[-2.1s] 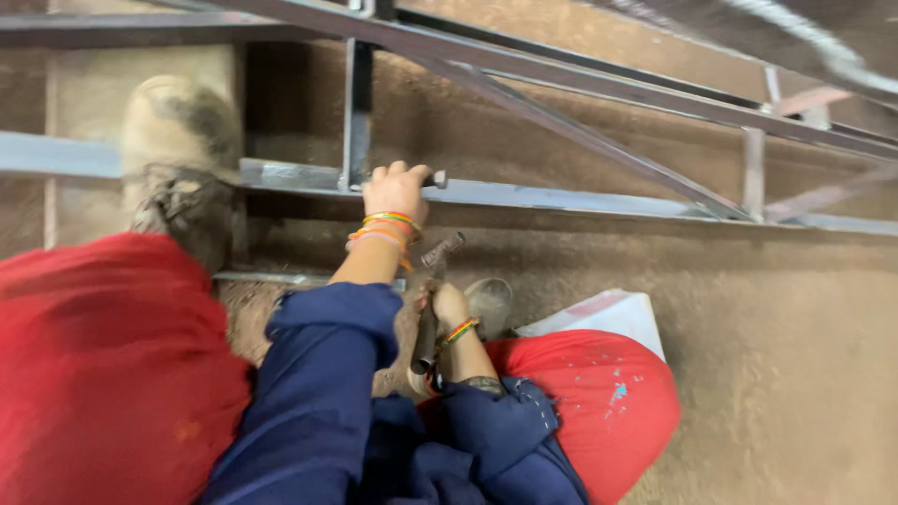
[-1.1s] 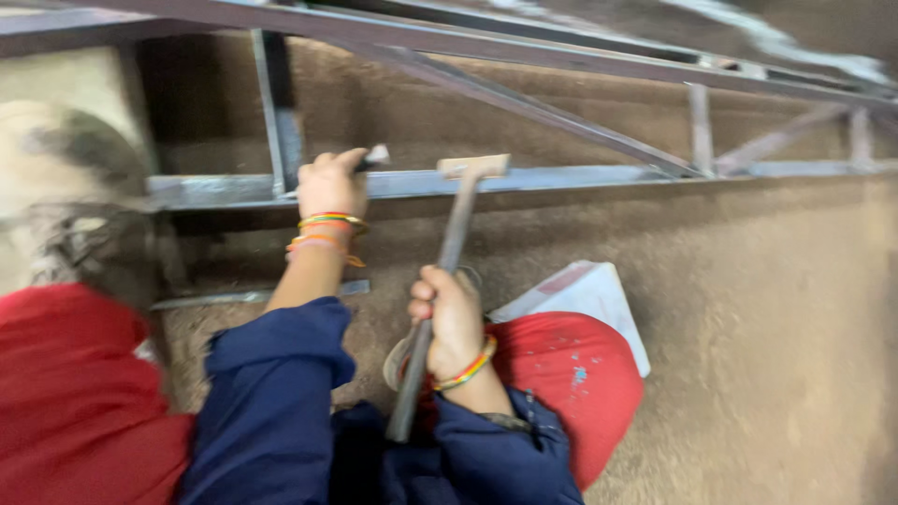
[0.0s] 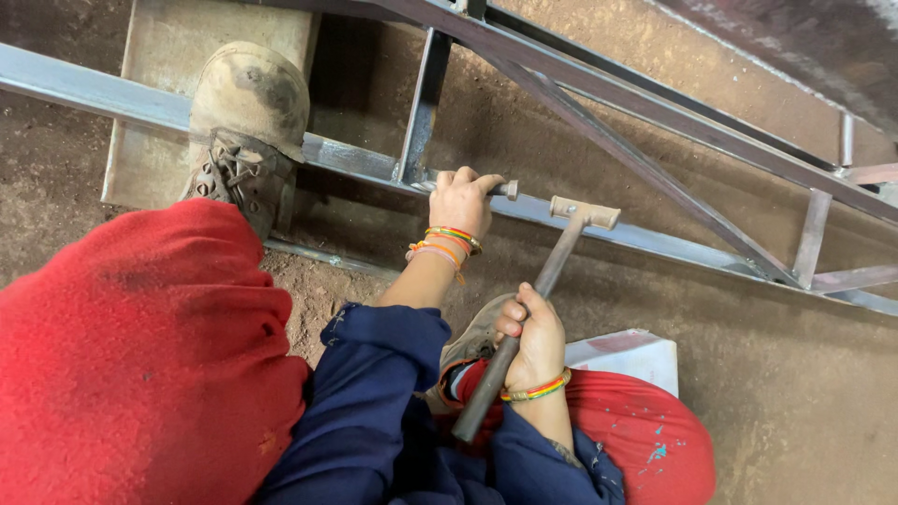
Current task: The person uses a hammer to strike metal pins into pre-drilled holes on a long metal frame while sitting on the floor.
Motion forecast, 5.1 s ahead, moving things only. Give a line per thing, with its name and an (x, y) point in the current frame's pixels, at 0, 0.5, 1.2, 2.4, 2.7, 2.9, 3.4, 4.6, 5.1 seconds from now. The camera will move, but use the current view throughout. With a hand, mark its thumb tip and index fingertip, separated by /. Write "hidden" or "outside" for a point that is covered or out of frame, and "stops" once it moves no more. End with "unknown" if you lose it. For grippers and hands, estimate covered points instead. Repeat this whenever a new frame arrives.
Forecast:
metal hammer: (537, 295) (517, 292) (550, 293) (520, 310) (506, 313) (511, 309) (502, 286) (509, 290) (519, 292)
left hand: (478, 196)/(497, 180) (477, 197)/(493, 179) (484, 196)/(499, 178) (487, 199)/(505, 187) (474, 187)/(492, 174) (469, 190)/(487, 177) (462, 194)/(477, 181) (460, 186)/(478, 169) (472, 195)/(488, 179)
right hand: (527, 284)/(525, 297) (512, 285)/(511, 298) (549, 283)/(534, 298) (519, 288)/(513, 302) (504, 290)/(499, 302) (509, 288)/(505, 302) (493, 286)/(485, 305) (501, 291)/(492, 311) (510, 288)/(500, 307)

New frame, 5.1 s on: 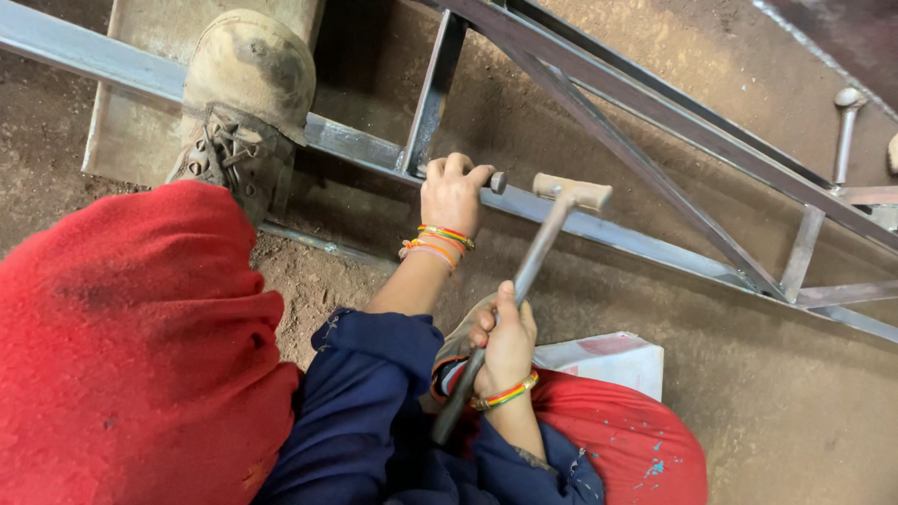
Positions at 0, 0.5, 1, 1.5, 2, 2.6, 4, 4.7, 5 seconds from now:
metal hammer: (518, 290) (543, 292) (505, 286) (550, 289) (507, 290) (519, 291) (543, 228) (533, 237) (510, 230)
metal pin (chisel): (462, 177) (457, 173) (456, 177) (456, 178) (450, 174) (453, 146) (431, 144) (426, 119) (431, 130)
left hand: (473, 188)/(491, 173) (466, 182)/(485, 166) (468, 188)/(489, 173) (470, 191)/(489, 176) (456, 185)/(477, 165) (458, 155)/(457, 134) (453, 151)/(434, 146) (438, 133)/(416, 129) (442, 146)/(423, 138)
right hand: (509, 286)/(497, 305) (524, 292)/(512, 308) (500, 292)/(492, 310) (544, 290)/(525, 308) (498, 293)/(485, 309) (513, 289)/(496, 308) (519, 257)/(518, 280) (518, 249)/(507, 274) (495, 243)/(495, 266)

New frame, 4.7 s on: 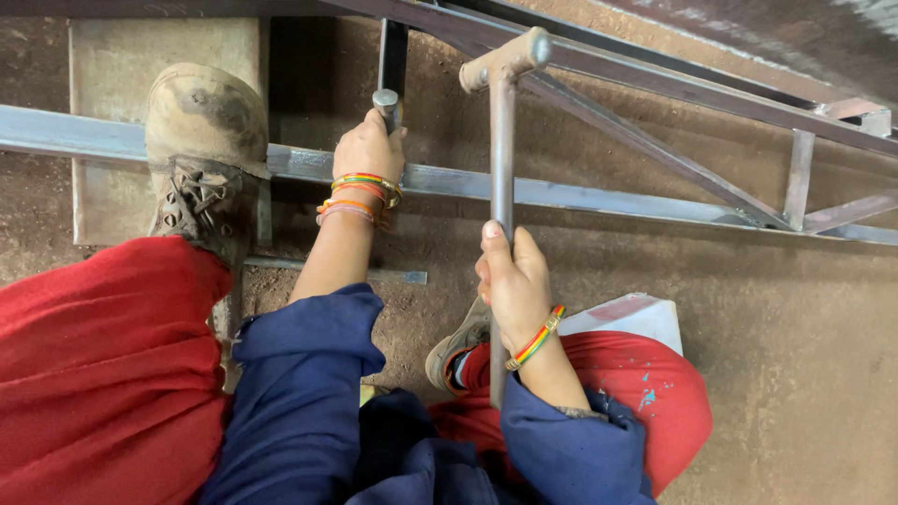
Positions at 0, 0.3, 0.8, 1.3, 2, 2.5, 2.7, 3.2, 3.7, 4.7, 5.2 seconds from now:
metal hammer: (502, 210) (479, 209) (458, 221) (508, 200) (477, 215) (516, 200) (514, 202) (488, 203) (473, 204) (503, 201) (450, 224)
metal pin (chisel): (384, 119) (392, 128) (396, 146) (393, 133) (411, 146) (387, 137) (395, 130) (396, 131) (394, 138) (385, 126) (382, 137)
left hand: (399, 130)/(378, 131) (406, 142)/(386, 138) (411, 151)/(395, 147) (415, 141)/(397, 139) (426, 152)/(409, 149) (411, 142)/(395, 143) (407, 138)/(389, 134) (407, 146)/(392, 139) (407, 150)/(393, 143) (401, 134)/(384, 128) (397, 147)/(387, 133)
right hand: (489, 226)/(485, 253) (465, 225)/(473, 248) (457, 230)/(473, 252) (497, 227)/(494, 254) (471, 237)/(482, 254) (512, 223)/(498, 249) (510, 228)/(495, 253) (483, 227)/(479, 252) (471, 235)/(478, 259) (501, 220)/(486, 248) (447, 230)/(457, 258)

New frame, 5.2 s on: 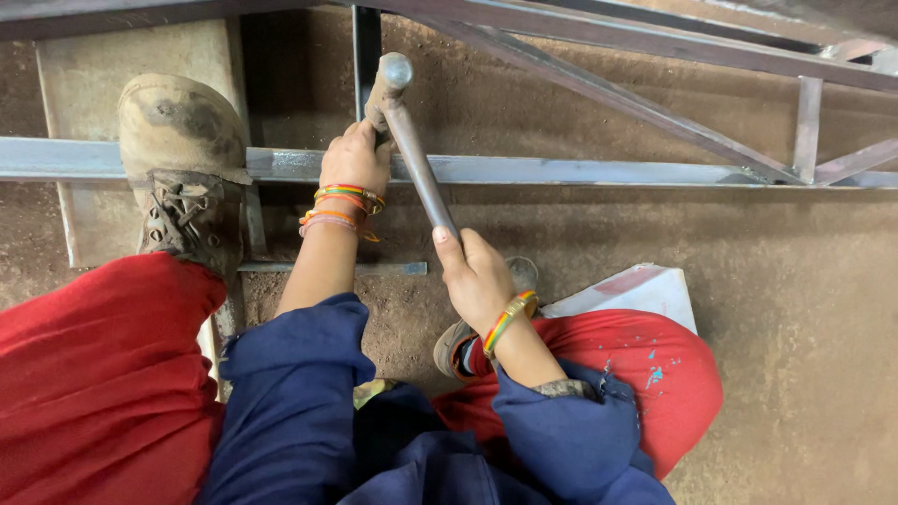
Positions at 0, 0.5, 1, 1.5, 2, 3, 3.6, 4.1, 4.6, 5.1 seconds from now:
metal hammer: (442, 220) (456, 214) (488, 181) (465, 199) (453, 217) (459, 215) (480, 195) (487, 190) (446, 215) (447, 222)
right hand: (439, 227)/(452, 255) (455, 220)/(467, 250) (480, 217)/(476, 244) (462, 216)/(469, 243) (460, 220)/(467, 245) (461, 221)/(459, 255) (482, 211)/(474, 247) (488, 209)/(479, 244) (450, 225)/(460, 248) (445, 229)/(455, 254)

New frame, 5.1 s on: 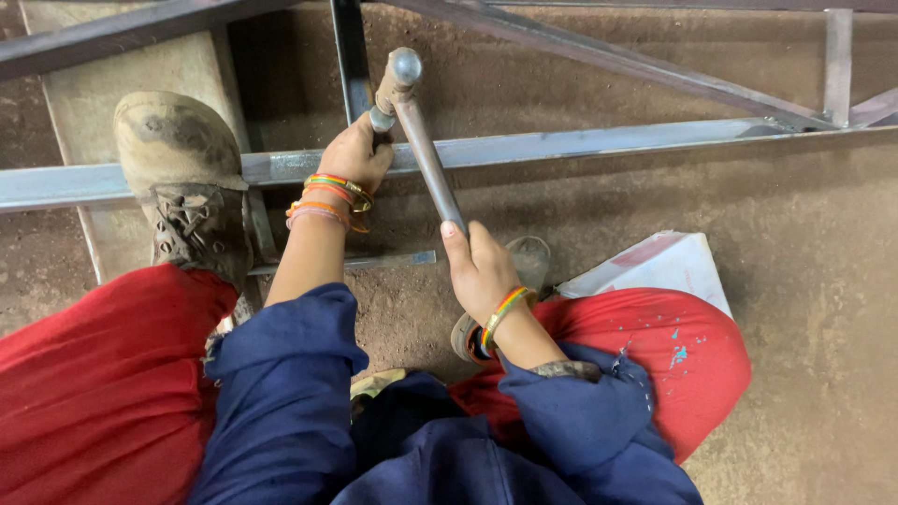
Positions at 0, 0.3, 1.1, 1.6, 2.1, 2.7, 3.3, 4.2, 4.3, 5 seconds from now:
metal hammer: (449, 213) (460, 195) (485, 192) (477, 198) (481, 228) (467, 226) (470, 224) (478, 218) (478, 212) (460, 212)
metal pin (chisel): (376, 133) (379, 137) (374, 135) (379, 137) (356, 133) (349, 120) (377, 110) (378, 127) (382, 120) (385, 118)
left hand: (386, 146)/(386, 129) (386, 149)/(383, 135) (383, 150)/(381, 135) (383, 150)/(381, 136) (368, 141)/(364, 128) (371, 136)/(364, 125) (381, 133)/(384, 115) (378, 143)/(380, 132) (382, 141)/(382, 127) (380, 139)/(382, 118)
right hand: (446, 221)/(461, 245) (457, 229)/(464, 249) (470, 237)/(470, 251) (460, 244)/(462, 255) (477, 222)/(467, 251) (458, 224)/(452, 250) (459, 222)/(453, 245) (467, 219)/(460, 243) (467, 219)/(459, 243) (456, 224)/(445, 242)

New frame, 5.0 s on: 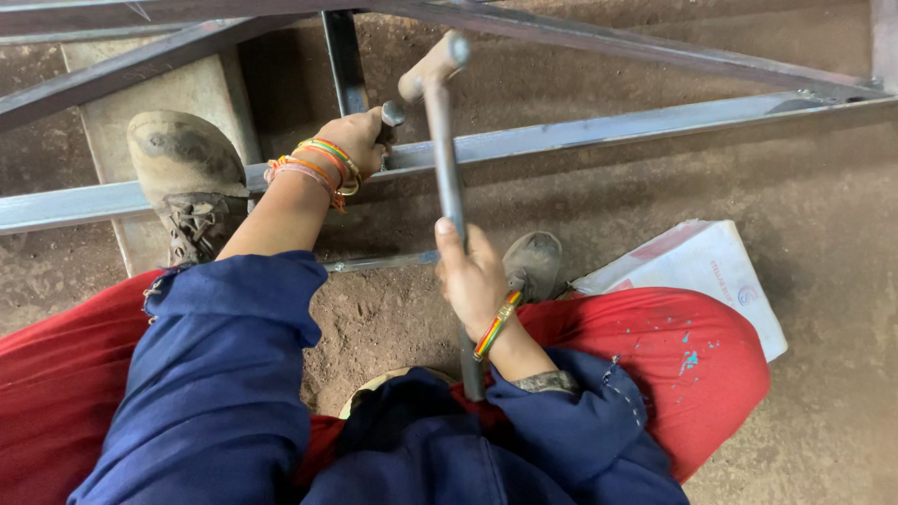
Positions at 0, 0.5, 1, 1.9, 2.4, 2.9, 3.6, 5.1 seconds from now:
metal hammer: (452, 210) (481, 181) (519, 177) (508, 170) (490, 187) (502, 176) (440, 216) (467, 201)
metal pin (chisel): (384, 128) (385, 120) (390, 125) (387, 131) (386, 137) (383, 134) (380, 141) (360, 120)
left hand: (382, 148)/(383, 128) (383, 144)/(382, 125) (388, 145)/(389, 128) (389, 147)/(391, 127) (389, 152)/(388, 132) (386, 152)/(385, 134) (383, 154)/(375, 137) (378, 135)/(361, 112)
right hand: (446, 223)/(441, 243) (469, 214)/(462, 229) (490, 215)/(480, 233) (503, 204)/(486, 231) (480, 225)/(471, 246) (479, 227)/(468, 245) (438, 227)/(440, 252) (466, 211)/(457, 244)

